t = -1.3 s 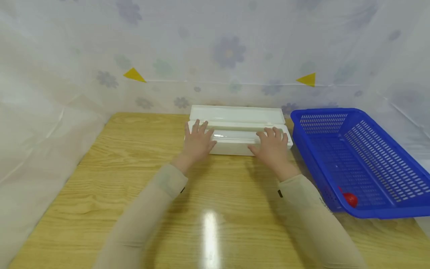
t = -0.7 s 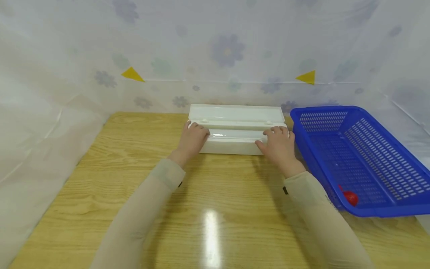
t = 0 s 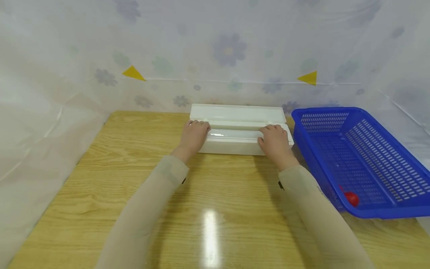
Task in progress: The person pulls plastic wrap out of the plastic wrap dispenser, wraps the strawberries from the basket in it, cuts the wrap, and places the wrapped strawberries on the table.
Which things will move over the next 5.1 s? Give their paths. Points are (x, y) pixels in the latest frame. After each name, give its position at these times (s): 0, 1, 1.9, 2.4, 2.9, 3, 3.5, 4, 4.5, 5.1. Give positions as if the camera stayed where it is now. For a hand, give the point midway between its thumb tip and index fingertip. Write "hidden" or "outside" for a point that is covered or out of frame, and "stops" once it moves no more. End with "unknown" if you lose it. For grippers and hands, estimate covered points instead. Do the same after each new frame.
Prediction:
clear plastic wrap sheet: (235, 133) (239, 129) (242, 126) (242, 125) (240, 124) (239, 125) (237, 122) (239, 121) stops
left hand: (211, 130) (210, 126) (208, 120) (212, 120) (207, 121) (205, 119) (200, 114) (201, 109) (200, 107) (199, 105)
right hand: (261, 133) (273, 131) (278, 127) (277, 120) (278, 116) (278, 115) (279, 114) (281, 113) (283, 109) (282, 108)

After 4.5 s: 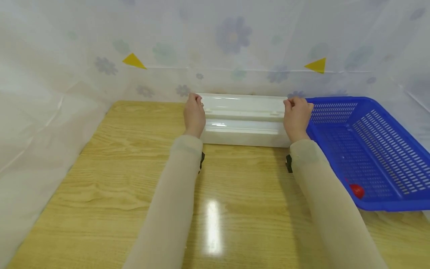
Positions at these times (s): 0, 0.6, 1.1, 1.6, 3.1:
left hand: (202, 98) (201, 96) (201, 93) (201, 90) (199, 82)
right hand: (288, 100) (288, 99) (290, 97) (291, 94) (297, 85)

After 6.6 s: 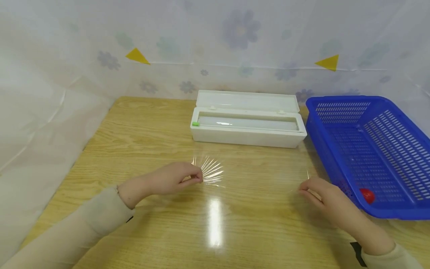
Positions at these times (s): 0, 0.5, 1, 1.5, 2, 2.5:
left hand: (202, 183) (201, 188) (204, 190) stops
right hand: (301, 192) (294, 200) (292, 201) stops

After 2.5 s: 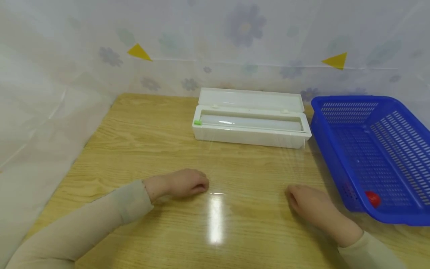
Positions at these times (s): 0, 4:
right hand: (294, 199) (375, 153)

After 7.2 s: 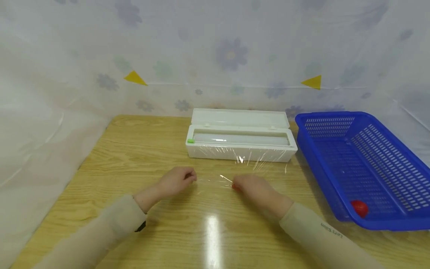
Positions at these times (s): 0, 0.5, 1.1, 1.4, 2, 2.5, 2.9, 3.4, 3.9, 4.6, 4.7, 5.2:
clear plastic wrap sheet: (240, 167) (238, 168) (239, 164) (239, 162) (238, 159) stops
red strawberry: (236, 186) (238, 188) (240, 185) (241, 184) (243, 182) (244, 184) (242, 181) (239, 176) (240, 174) (241, 170) (241, 169) (239, 165)
left hand: (198, 178) (236, 204) (243, 188) (242, 185) (245, 178) (247, 180) (246, 181) (244, 178) (245, 170) (238, 168) (237, 167) (235, 164)
right hand: (239, 188) (236, 185) (237, 179) (238, 176) (238, 169) (241, 171) (246, 167) (248, 178) (250, 174) (251, 170) (251, 168) (252, 166)

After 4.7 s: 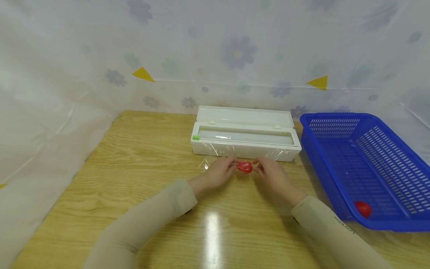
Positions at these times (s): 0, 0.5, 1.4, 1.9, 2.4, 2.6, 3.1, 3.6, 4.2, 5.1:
red strawberry: (245, 167) (243, 163) (244, 161) (244, 159) (243, 156) (244, 154) (244, 159) stops
left hand: (241, 165) (239, 162) (237, 154) (234, 156) (234, 156) (234, 156) (235, 160) (235, 162) (228, 157) (206, 152)
right hand: (255, 167) (256, 164) (249, 161) (249, 160) (254, 160) (258, 154) (257, 159) (258, 161) stops

